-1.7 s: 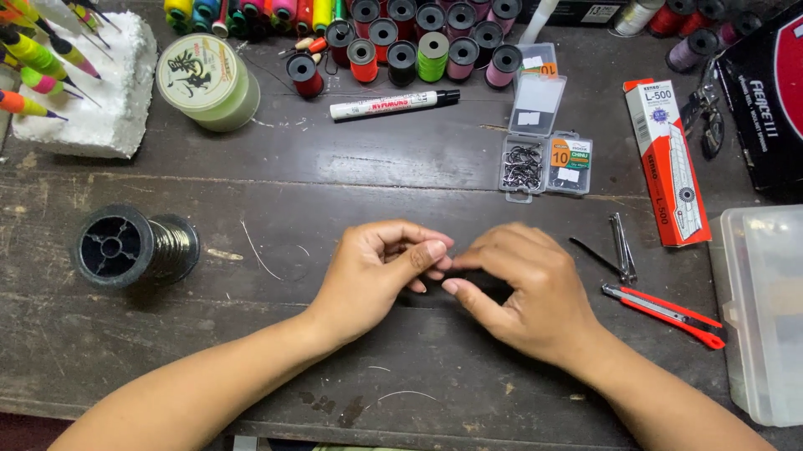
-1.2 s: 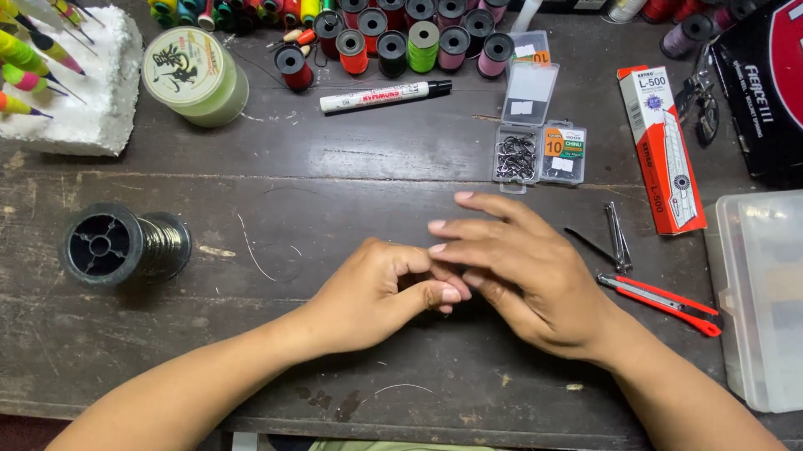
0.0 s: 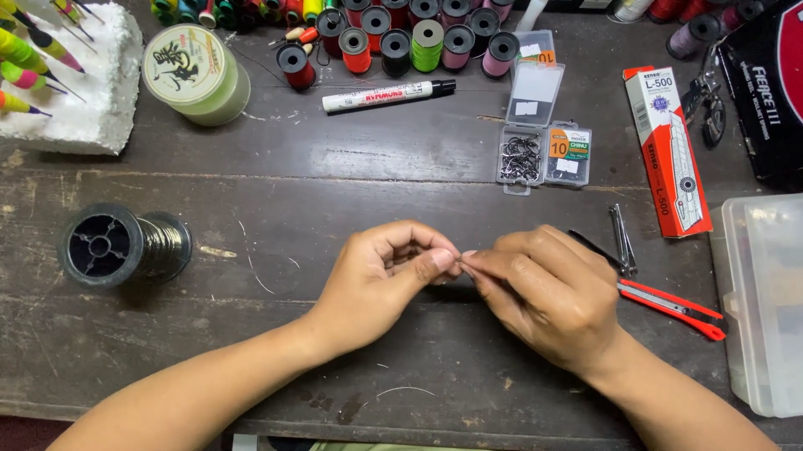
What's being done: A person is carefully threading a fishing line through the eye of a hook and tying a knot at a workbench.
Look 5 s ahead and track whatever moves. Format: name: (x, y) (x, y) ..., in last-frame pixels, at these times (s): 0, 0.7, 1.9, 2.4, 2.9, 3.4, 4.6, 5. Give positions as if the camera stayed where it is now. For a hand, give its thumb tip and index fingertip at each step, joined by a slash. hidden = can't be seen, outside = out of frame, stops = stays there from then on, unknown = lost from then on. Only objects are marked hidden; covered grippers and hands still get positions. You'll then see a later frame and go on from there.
metal nail clipper: (621, 239) (621, 239) (621, 239) (596, 238) (572, 236) (550, 235) (497, 271) (497, 271)
thin clear fishing line: (459, 259) (463, 252) (444, 217) (443, 226) (443, 234) (443, 241) (450, 258) (451, 259)
left hand: (448, 255)/(454, 260) (445, 253)/(448, 253) (418, 221)/(421, 233) (418, 222)/(421, 235) (422, 227)/(426, 237) (433, 236)/(436, 246) (443, 253)/(445, 257) (444, 253)/(446, 260)
right hand: (470, 264)/(473, 260) (479, 250)/(488, 240) (450, 279)/(444, 244) (532, 232)/(544, 227) (568, 239)/(599, 222) (549, 278)/(577, 211) (501, 307)/(559, 275) (503, 306)/(558, 276)

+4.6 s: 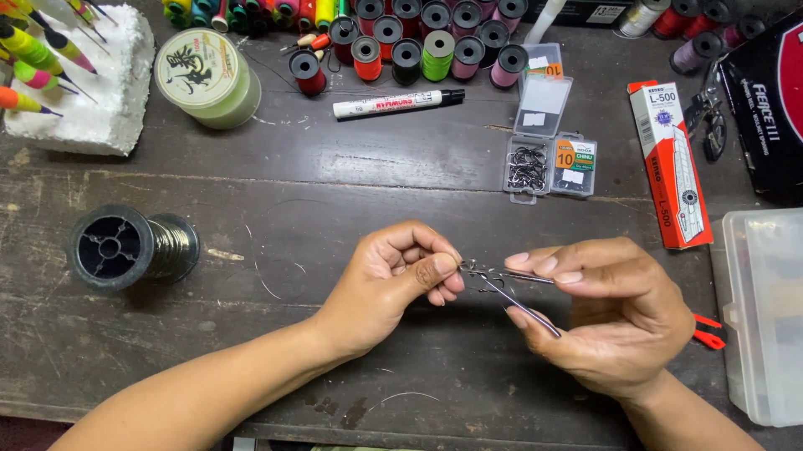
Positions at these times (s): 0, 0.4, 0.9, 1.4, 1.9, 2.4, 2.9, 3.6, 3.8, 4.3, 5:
metal nail clipper: (508, 279) (507, 279) (509, 279) (565, 230) (615, 246) stops
thin clear fishing line: (459, 266) (460, 266) (460, 264) hidden hidden hidden hidden hidden hidden (440, 234) (449, 287)
left hand: (453, 260)/(454, 264) (453, 260)/(455, 267) (453, 259)/(455, 265) (446, 247)/(451, 253) (408, 213)/(408, 223) (397, 205)/(397, 213) (395, 201)/(395, 201) (411, 210)/(403, 193) (417, 211)/(407, 194) (439, 244)/(428, 229) (450, 273)/(429, 275)
right hand: (510, 315)/(569, 285) (512, 314)/(567, 286) (516, 302)/(561, 294) (563, 259)/(619, 216) (587, 266)/(601, 216) (451, 299)/(457, 283) (447, 296)/(450, 302) (486, 289)/(494, 289) (492, 284)/(503, 289) (505, 315)/(512, 318) (469, 231)/(468, 230)

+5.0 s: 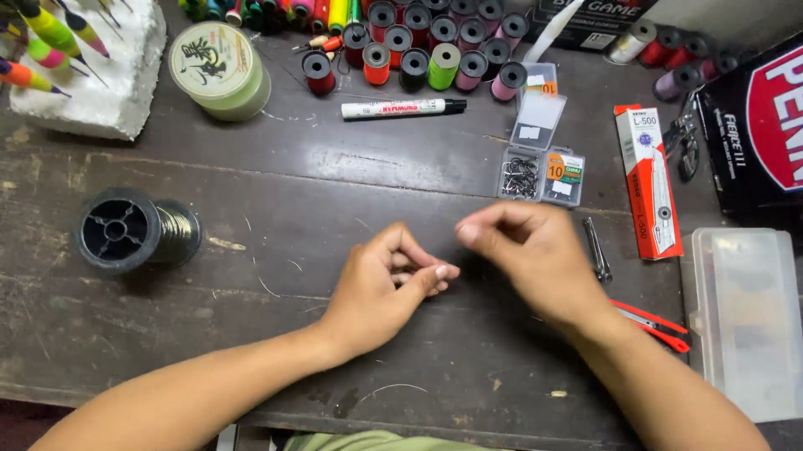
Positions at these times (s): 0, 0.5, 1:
thin clear fishing line: (443, 285) (448, 322) (455, 312)
left hand: (444, 272)/(425, 273) (425, 310)/(393, 291) (431, 256)/(434, 231)
right hand: (464, 233)/(463, 232) (498, 194)/(497, 198) (465, 226)/(468, 230)

